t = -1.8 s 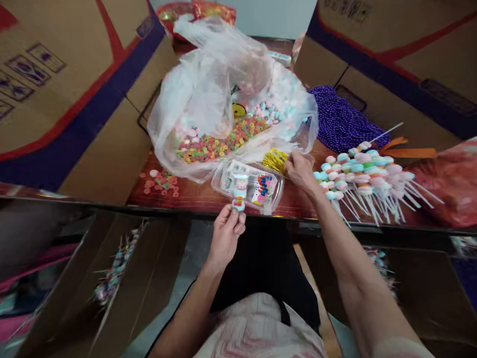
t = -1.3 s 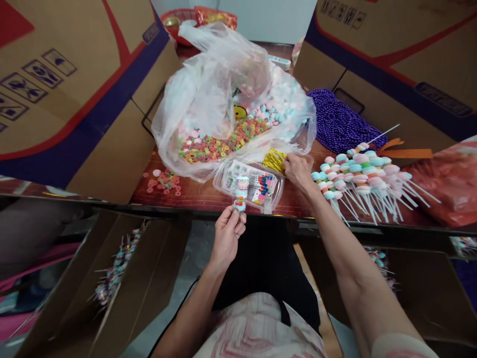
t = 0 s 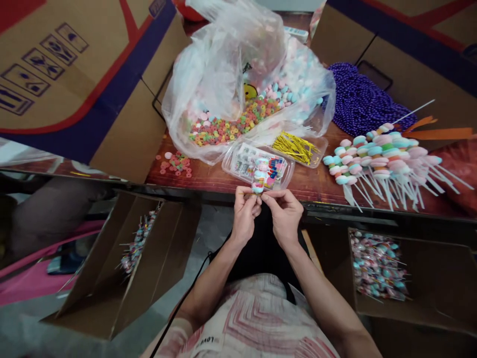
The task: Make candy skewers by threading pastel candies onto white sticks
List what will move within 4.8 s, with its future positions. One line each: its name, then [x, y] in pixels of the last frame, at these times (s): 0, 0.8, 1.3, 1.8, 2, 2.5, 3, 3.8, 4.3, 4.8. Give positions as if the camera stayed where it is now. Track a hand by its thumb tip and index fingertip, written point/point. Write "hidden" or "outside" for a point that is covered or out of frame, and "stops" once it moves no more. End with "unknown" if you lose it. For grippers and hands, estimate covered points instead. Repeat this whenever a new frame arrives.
wrapped pastel candy skewer: [259, 180] [270, 194] [268, 194] [254, 186] [254, 186] [256, 187] [269, 208] hidden hidden hidden
gold twist tie: [260, 195] [262, 208] [261, 211] [255, 211] [256, 212] [255, 210] [273, 229] hidden hidden hidden
clear printed candy wrapper: hidden hidden hidden hidden hidden hidden hidden [264, 166] [265, 169] [269, 176]
left hand: [261, 193]/[252, 195] [265, 207]/[262, 209] [263, 206]/[262, 209] [255, 205]/[254, 207] [256, 205]/[252, 206] [254, 199]/[259, 203] [272, 227]/[271, 227] [263, 176]/[261, 167] [265, 167]/[265, 172] [264, 173]/[263, 177]
right hand: [264, 195]/[267, 197] [270, 209]/[272, 217] [265, 210]/[267, 212] [257, 206]/[258, 214] [259, 212]/[250, 212] [261, 208]/[258, 216] [281, 229]/[273, 236] [340, 238]/[340, 236] [290, 203]/[284, 200] [280, 171]/[281, 182]

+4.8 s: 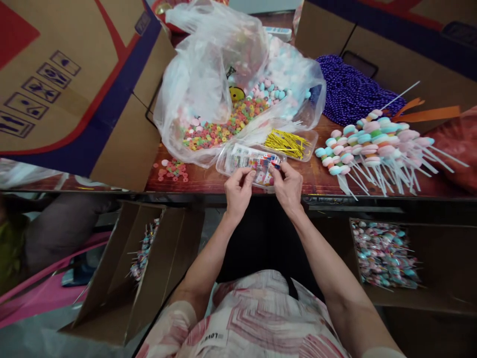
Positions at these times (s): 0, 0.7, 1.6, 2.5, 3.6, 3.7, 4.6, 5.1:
clear printed candy wrapper: [261, 173] [263, 177] [282, 203] [264, 189] [252, 192] [251, 193] [256, 197] [257, 197]
blue-tipped pastel candy skewer: hidden hidden hidden [338, 171] [285, 210] [283, 209] [274, 207] [268, 205]
left hand: [255, 170]/[255, 174] [259, 172]/[259, 171] [277, 193]/[273, 196] [254, 178]/[252, 184] [240, 183]/[240, 183] [238, 182]/[239, 184] [248, 187]/[250, 192] [264, 197]/[262, 196]
right hand: [271, 167]/[273, 178] [270, 176]/[271, 188] [303, 201]/[300, 219] [336, 178]/[336, 177] [305, 222]/[303, 226] [302, 221]/[301, 225] [292, 220]/[290, 224] [284, 217]/[280, 220]

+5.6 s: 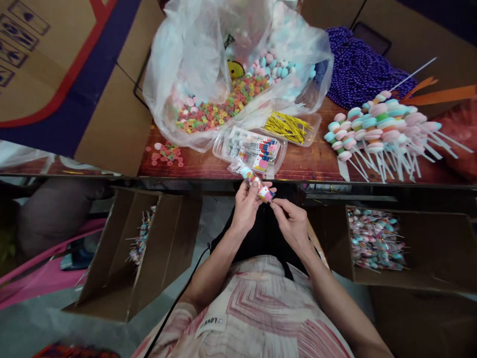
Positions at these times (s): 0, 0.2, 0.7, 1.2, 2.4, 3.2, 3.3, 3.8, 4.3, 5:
clear printed candy wrapper: [253, 180] [252, 182] [247, 176] [241, 166] [245, 155] [280, 169] [277, 171] [289, 178] [290, 178] [285, 169]
blue-tipped pastel candy skewer: [254, 181] [251, 181] [245, 173] [241, 166] [245, 155] [280, 169] [277, 171] [289, 178] [290, 178] [285, 169]
gold twist tie: hidden hidden hidden hidden [296, 124] [267, 185] [265, 186] [280, 197] [279, 195] [282, 192]
left hand: [259, 180]/[261, 182] [255, 179]/[259, 182] [257, 187]/[264, 187] [259, 188]/[267, 179] [251, 172]/[251, 174] [272, 188]/[265, 191] [274, 186]/[267, 192] [285, 193]/[277, 197] [280, 193]/[279, 192] [283, 187]/[284, 190]
right hand: [273, 204]/[267, 205] [271, 203]/[266, 204] [261, 203]/[260, 212] [259, 182]/[262, 201] [303, 126]/[296, 128] [269, 190]/[275, 195] [273, 190]/[276, 195] [282, 193]/[280, 193] [281, 194]/[281, 198] [287, 195]/[281, 199]

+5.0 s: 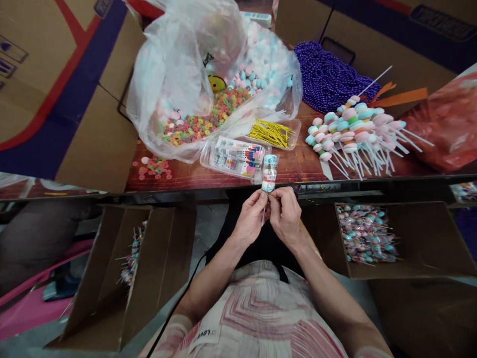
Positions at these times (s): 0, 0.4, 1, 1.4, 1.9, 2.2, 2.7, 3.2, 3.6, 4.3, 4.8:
clear printed candy wrapper: [269, 173] [283, 199] [359, 210] hidden hidden hidden hidden hidden hidden hidden hidden
blue-tipped pastel candy skewer: [269, 173] [283, 199] [359, 210] hidden hidden hidden hidden hidden hidden hidden hidden
gold twist tie: [268, 196] [277, 205] [347, 229] hidden hidden hidden hidden hidden hidden hidden hidden
clear printed candy wrapper: hidden hidden hidden [244, 159] [242, 158] [250, 172] [253, 180] [253, 187] [260, 186] [249, 174] [234, 173]
pink-tipped pastel candy skewer: hidden hidden hidden hidden hidden hidden hidden hidden hidden [363, 136] [292, 166]
left hand: [268, 191]/[271, 194] [271, 197]/[276, 214] [302, 207]/[303, 202] [240, 172]/[233, 162] [238, 158]/[236, 162] [251, 171]/[248, 176] [255, 179]/[250, 181] [249, 180]/[248, 185] [252, 178]/[250, 183] [237, 164]/[236, 168] [223, 164]/[225, 173]
right hand: [273, 198]/[268, 202] [290, 205]/[285, 213] [348, 234]/[337, 238] [318, 217]/[317, 215] [273, 190]/[271, 184] [262, 174]/[259, 180] [266, 184]/[268, 196] [273, 185]/[270, 198] [281, 182]/[279, 198] [373, 152]/[371, 149] [316, 182]/[311, 184]

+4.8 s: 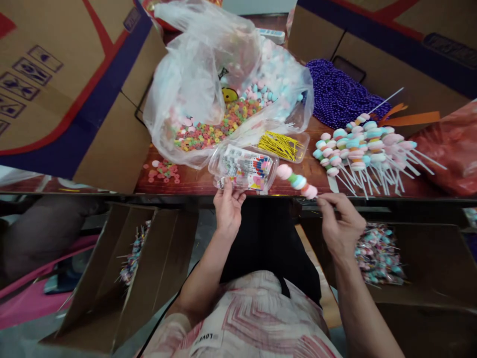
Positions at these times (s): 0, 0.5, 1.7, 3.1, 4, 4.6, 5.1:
clear printed candy wrapper: [240, 183] [236, 187] [242, 195] [238, 192] [239, 196] [233, 195] [224, 191]
pink-tipped pastel candy skewer: [297, 181] [277, 196] [262, 206] [247, 200] [236, 192] [228, 191] [221, 188]
left hand: [230, 175]/[230, 182] [228, 178]/[228, 185] [235, 186]/[236, 188] [244, 192]/[245, 193] [246, 200]/[250, 198] [247, 202]/[249, 200] [235, 196]/[241, 198]
right hand: [321, 199]/[316, 200] [304, 211]/[299, 213] [286, 218]/[283, 222] [265, 214]/[264, 221] [258, 219]/[257, 228] [248, 216]/[249, 224] [244, 221]/[246, 230]

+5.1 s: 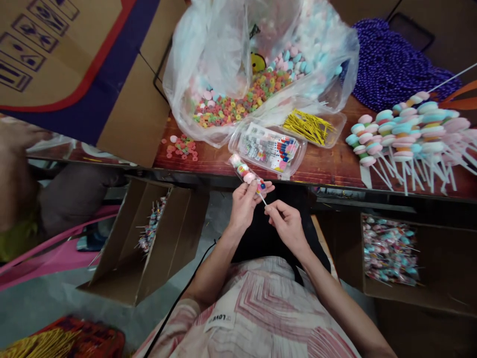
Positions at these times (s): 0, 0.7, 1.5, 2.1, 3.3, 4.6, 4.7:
clear printed candy wrapper: [246, 173] [250, 171] [258, 159] [261, 154] [277, 172] [288, 175] [287, 174]
pink-tipped pastel candy skewer: [244, 170] [249, 170] [258, 159] [261, 154] [277, 172] [288, 175] [287, 174]
gold twist tie: hidden hidden [316, 124] [322, 120] [266, 191] [279, 196] [281, 199]
left hand: [259, 178]/[263, 182] [266, 188]/[273, 180] [262, 176]/[258, 182] [260, 172]/[255, 174] unknown
right hand: [265, 206]/[266, 216] [268, 189]/[268, 208] [321, 128]/[319, 128] [326, 125]/[319, 125] [273, 189]/[275, 197] [281, 195]/[285, 203] [284, 196]/[283, 202]

